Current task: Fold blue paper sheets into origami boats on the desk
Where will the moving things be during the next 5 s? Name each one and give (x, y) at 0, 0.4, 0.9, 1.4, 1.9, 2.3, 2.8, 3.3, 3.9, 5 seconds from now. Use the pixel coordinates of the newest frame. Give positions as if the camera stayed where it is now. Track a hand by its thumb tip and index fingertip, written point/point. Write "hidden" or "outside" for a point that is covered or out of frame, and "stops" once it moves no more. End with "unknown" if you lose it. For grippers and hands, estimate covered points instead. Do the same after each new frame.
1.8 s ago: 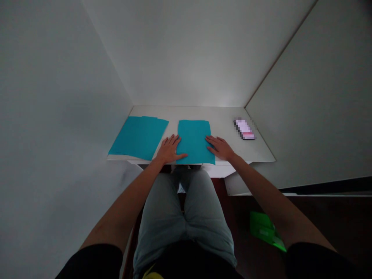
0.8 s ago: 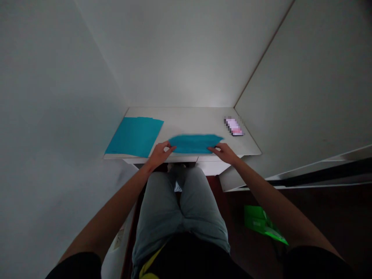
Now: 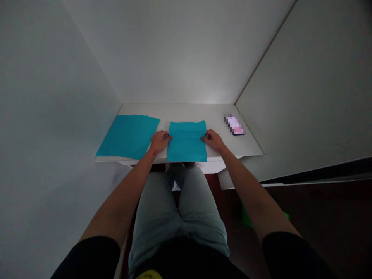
blue paper sheet: (187, 142) (192, 146) (195, 146) (190, 144) (188, 143) (188, 143) (189, 133) (177, 144) (178, 140) (187, 138)
left hand: (170, 136)/(170, 135) (167, 137)/(173, 137) (197, 145)/(193, 135) (190, 144)/(185, 133) (187, 146)/(181, 135) (184, 150)/(184, 141) (179, 137)/(180, 140) (169, 140)/(165, 133) (191, 158)/(188, 148) (177, 144)/(179, 143)
right hand: (202, 137)/(202, 136) (207, 137)/(201, 138) (201, 137)/(200, 134) (199, 138)/(198, 135) (198, 138)/(198, 135) (198, 137)/(198, 135) (210, 128)/(207, 128) (207, 129)/(206, 131) (203, 132)/(204, 133) (205, 136)/(200, 137)

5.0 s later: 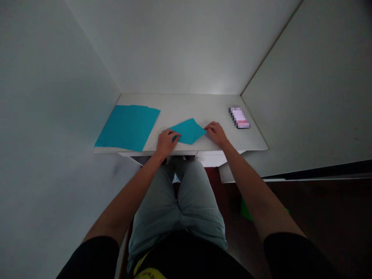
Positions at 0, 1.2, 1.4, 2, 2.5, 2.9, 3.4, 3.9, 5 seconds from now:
blue paper sheet: (188, 131) (187, 134) (187, 135) (187, 132) (189, 145) (189, 135) (186, 139) (187, 142) (184, 143)
left hand: (178, 137)/(180, 136) (177, 137)/(171, 125) (177, 137)/(172, 127) (180, 142)/(186, 135) (178, 152)/(182, 149) (176, 133)/(175, 131) (175, 144)/(178, 140) (172, 152)/(175, 144) (169, 144)/(170, 136)
right hand: (206, 129)/(202, 130) (193, 137)/(199, 121) (193, 138)/(199, 123) (193, 140)/(187, 135) (196, 157)/(196, 146) (202, 136)/(203, 134) (199, 142)/(194, 138) (200, 150)/(196, 143) (199, 147)/(197, 144)

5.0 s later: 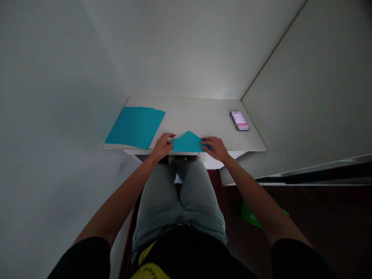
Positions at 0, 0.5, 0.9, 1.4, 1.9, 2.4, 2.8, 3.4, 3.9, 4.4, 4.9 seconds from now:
blue paper sheet: (188, 143) (188, 143) (190, 133) (189, 132) (190, 131) (190, 130) (191, 131) (192, 129) (192, 129) (193, 129) (191, 134)
left hand: (173, 143)/(175, 136) (179, 141)/(175, 136) (178, 133)/(173, 131) (178, 131)/(173, 130) (177, 141)/(179, 129) (178, 135)/(178, 131) (178, 133)/(175, 133) (181, 136)/(173, 133) (180, 133)/(177, 132) (180, 133)/(176, 131) (175, 135)/(176, 135)

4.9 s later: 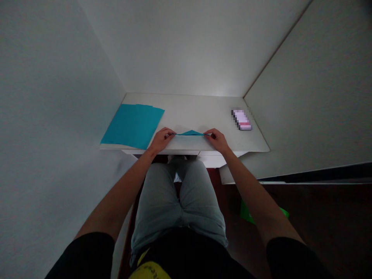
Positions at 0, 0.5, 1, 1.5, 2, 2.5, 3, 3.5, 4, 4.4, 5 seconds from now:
blue paper sheet: (191, 133) (188, 141) (188, 141) (188, 137) (185, 139) (183, 137) (182, 139) (186, 137) (188, 133) stops
left hand: (174, 134)/(176, 134) (174, 137)/(174, 134) (175, 137)/(172, 134) (178, 130)/(177, 125) (176, 129)/(175, 126) (175, 126)/(177, 124) (179, 134)/(178, 125) (180, 135)/(178, 129) (178, 135)/(180, 133) (180, 136)/(178, 131) (180, 132)/(178, 131)
right hand: (204, 135)/(204, 134) (202, 137)/(200, 134) (201, 138)/(203, 136) (201, 136)/(205, 136) (201, 139)/(202, 141) (189, 131)/(191, 132) (175, 128)/(178, 124) (194, 134)/(195, 131) (199, 132)/(197, 131) (195, 135)/(194, 131) (196, 131)/(197, 131)

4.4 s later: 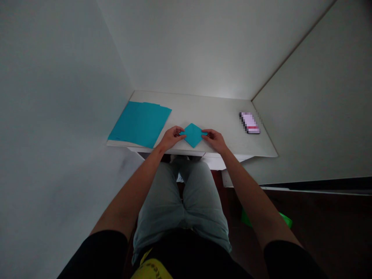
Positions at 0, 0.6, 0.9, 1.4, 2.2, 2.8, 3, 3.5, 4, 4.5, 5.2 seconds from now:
left hand: (186, 137)/(184, 132) (187, 132)/(184, 132) (192, 135)/(190, 135) (194, 138)/(193, 134) (190, 133)/(189, 123) (192, 134)/(189, 129) (190, 131)/(191, 134) (185, 125)/(183, 129) (190, 131)/(185, 130) (185, 125)/(183, 132) (175, 121)/(179, 129)
right hand: (201, 136)/(201, 132) (203, 132)/(203, 132) (204, 130)/(204, 129) (202, 131)/(200, 127) (196, 139)/(195, 128) (198, 135)/(198, 130) (198, 134)/(200, 136) (206, 128)/(208, 132) (201, 133)/(206, 133) (207, 128)/(205, 128) (200, 136)/(199, 132)

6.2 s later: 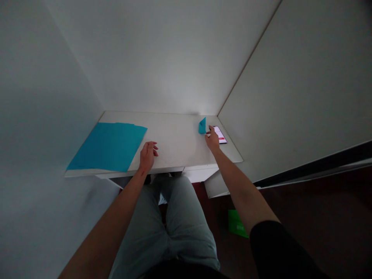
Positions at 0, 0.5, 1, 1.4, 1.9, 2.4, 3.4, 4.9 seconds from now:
blue paper sheet: (110, 146) (110, 146) (114, 146) (122, 147) (145, 149) (157, 157) (168, 151) (172, 147)
left hand: (152, 141)/(156, 144) (144, 149)/(141, 144) (138, 170)/(126, 153) (130, 162)/(133, 159) (130, 129)/(134, 136) (142, 141)/(136, 137) (160, 145)/(156, 138) (160, 150)/(158, 144)
right hand: (205, 136)/(207, 127) (186, 147)/(185, 145) (186, 146)/(186, 146) (185, 146)/(186, 146) (185, 143)/(186, 146) (178, 152)/(179, 148) (178, 151)/(182, 149) (185, 146)/(184, 143)

